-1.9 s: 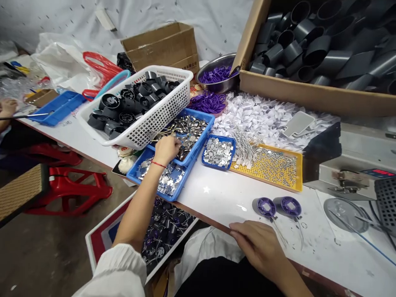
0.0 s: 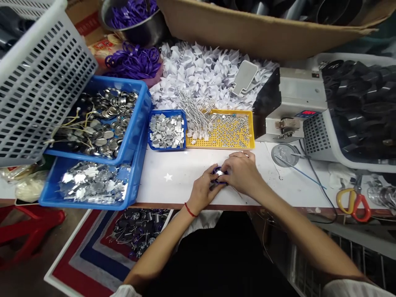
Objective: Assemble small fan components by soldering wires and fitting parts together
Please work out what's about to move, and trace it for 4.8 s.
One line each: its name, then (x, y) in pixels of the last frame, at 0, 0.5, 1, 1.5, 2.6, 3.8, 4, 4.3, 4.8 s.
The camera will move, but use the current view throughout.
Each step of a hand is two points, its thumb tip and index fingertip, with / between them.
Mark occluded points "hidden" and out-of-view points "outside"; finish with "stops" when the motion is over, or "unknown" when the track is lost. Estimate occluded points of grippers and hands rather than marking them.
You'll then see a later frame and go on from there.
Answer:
round housing with purple ring: (217, 176) (217, 182) (212, 187) (216, 175) hidden (193, 216) hidden hidden hidden
small silver metal disc: hidden hidden hidden (241, 169) (245, 162) hidden hidden hidden hidden
left hand: (222, 183)/(217, 175) (159, 163)/(164, 157) (90, 134)/(100, 129) (233, 171)/(223, 150) (242, 167)/(245, 156) (200, 220)/(189, 210) (154, 234)/(141, 245) (155, 239)/(149, 229) outside
right hand: (220, 172)/(223, 173) (222, 174)/(223, 173) (207, 184)/(215, 178) (243, 172)/(242, 163) (245, 163)/(247, 161) (233, 201)/(231, 193) (233, 209)/(232, 201) (218, 201)/(219, 199) (217, 198)/(218, 197)

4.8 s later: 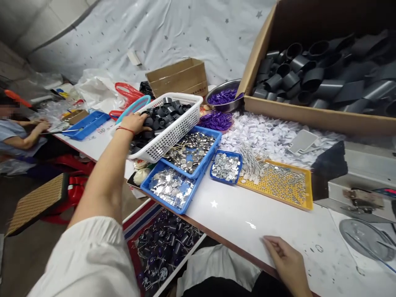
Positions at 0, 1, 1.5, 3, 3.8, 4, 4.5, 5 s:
black round plastic housing: hidden (258, 219) (250, 205) (258, 206) (260, 214) (260, 215) (264, 214) (266, 215)
metal disc with wire lead: hidden hidden hidden (332, 226) (311, 210) (314, 210) (281, 212) (272, 218)
left hand: (156, 116)/(148, 114) (257, 211)/(264, 210) (196, 136)/(193, 136) (263, 213)/(261, 194) (275, 223)/(263, 203) (275, 224)/(263, 204) (277, 229)/(265, 204) (263, 215)/(272, 207)
right hand: (264, 239)/(264, 241) (289, 230)/(278, 218) (301, 240)/(298, 231) (337, 225)/(323, 217) (315, 209)/(311, 204) (317, 211)/(318, 206) (282, 219)/(285, 207) (277, 223)/(270, 213)

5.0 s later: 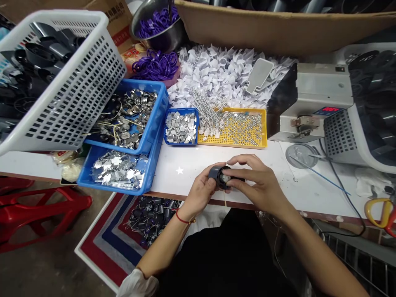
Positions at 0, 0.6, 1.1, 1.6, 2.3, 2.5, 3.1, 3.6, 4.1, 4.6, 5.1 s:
black round plastic housing: (219, 177) (222, 182) (233, 189) (229, 190) (214, 173) stops
black round plastic housing: (235, 181) (235, 181) (235, 181) (235, 181) (235, 181) (235, 181) (235, 181) (235, 181) (235, 181) (238, 175) (234, 173)
metal disc with wire lead: (225, 177) (225, 186) (230, 189) (223, 181) (216, 173) stops
metal disc with wire lead: hidden hidden hidden hidden hidden (119, 114) (130, 124) (218, 166) (266, 187) (305, 192) (283, 183)
left hand: (214, 179)/(226, 165) (221, 180)/(219, 171) (237, 201)/(235, 174) (228, 198)/(229, 173) (125, 123)/(127, 123) (127, 113)/(132, 117) (129, 116)/(140, 122) (213, 162)/(217, 163) (232, 180)/(229, 179) (246, 181)/(246, 166) (243, 182)/(237, 162)
right hand: (229, 181)/(221, 174) (223, 186)/(219, 179) (228, 191)/(224, 184) (225, 189)/(221, 185) (261, 190)/(261, 182) (250, 189)/(249, 187) (201, 190)/(200, 193) (213, 168)/(220, 164) (268, 185)/(268, 181) (300, 189)/(302, 184) (287, 184)/(283, 180)

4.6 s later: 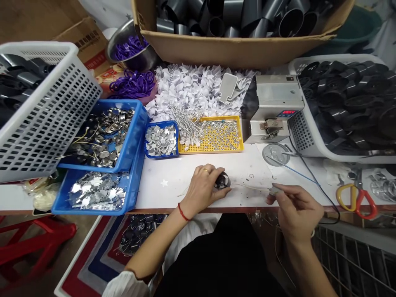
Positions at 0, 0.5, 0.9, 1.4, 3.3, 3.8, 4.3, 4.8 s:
black round plastic housing: (222, 181) (214, 180) (211, 179) (216, 182) (214, 175) stops
metal disc with wire lead: (274, 191) (251, 186) (244, 183) (219, 180) (214, 174) stops
orange electric screwdriver: hidden hidden hidden hidden hidden (240, 96) (264, 108) (280, 116)
left hand: (227, 187)/(226, 172) (222, 189)/(214, 170) (220, 186)/(206, 171) (218, 186)/(215, 171) (219, 185)/(212, 167) (205, 145)/(206, 146) (209, 145)/(206, 151) (203, 147)/(204, 149)
right hand: (271, 189)/(273, 184) (256, 186)/(253, 182) (247, 181)/(245, 181) (220, 187)/(217, 180) unknown

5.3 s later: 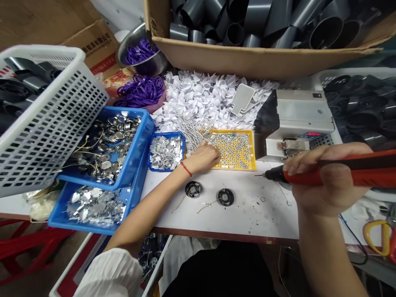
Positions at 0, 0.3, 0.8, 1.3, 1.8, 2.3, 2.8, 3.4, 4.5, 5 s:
orange electric screwdriver: (340, 171) (344, 177) (353, 182) (355, 184) (352, 161) (343, 131) (349, 126) (338, 121) (293, 108) (281, 112)
left hand: (216, 157)/(213, 164) (214, 160)/(216, 162) (219, 162)/(216, 166) (221, 161)/(215, 163) (222, 159)/(214, 157) (239, 150)/(236, 156) (238, 149)/(238, 154) (237, 150)/(236, 152) (236, 201)/(230, 179) (245, 171)/(238, 154)
right hand: (319, 165)/(330, 157) (322, 171)/(334, 163) (332, 175)/(339, 168) (329, 176)/(338, 168) (306, 155)/(320, 152) (283, 132)/(292, 137) (288, 129)/(298, 134) (274, 127)/(283, 131) (243, 120)/(254, 123) (241, 122)/(250, 125)

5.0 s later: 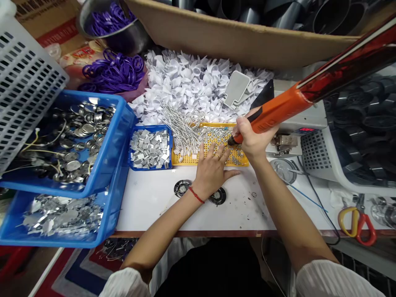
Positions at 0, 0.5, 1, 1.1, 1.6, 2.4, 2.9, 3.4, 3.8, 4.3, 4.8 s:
black round plastic housing: (182, 189) (182, 189) (182, 189) (187, 189) (197, 185) (197, 184) (189, 193) (197, 184) (198, 185) (201, 184) (185, 182)
metal disc with wire lead: (182, 189) (182, 189) (182, 189) (187, 189) (197, 185) (197, 184) (189, 193) (197, 184) (198, 185) (200, 184) (185, 182)
orange electric screwdriver: (282, 107) (288, 109) (311, 192) (294, 208) (246, 177) (240, 178) (242, 225) (240, 188) (235, 180) (238, 188) (259, 159)
left hand: (238, 169)/(231, 151) (236, 165)/(230, 149) (190, 206)/(175, 183) (195, 199)/(182, 183) (203, 192)/(193, 178) (203, 191)/(193, 177) (194, 200)/(193, 197) (204, 193)/(191, 177) (203, 189)/(193, 180) (203, 189)/(195, 179) (193, 189)/(178, 175)
right hand: (237, 117)/(246, 121) (240, 117)/(249, 118) (299, 188)/(299, 185) (257, 213)/(260, 198) (194, 184)/(209, 178) (187, 189)/(204, 178) (202, 227)/(222, 210) (185, 194)/(205, 187) (187, 186)/(204, 182) (186, 193)/(203, 184) (230, 150)/(241, 156)

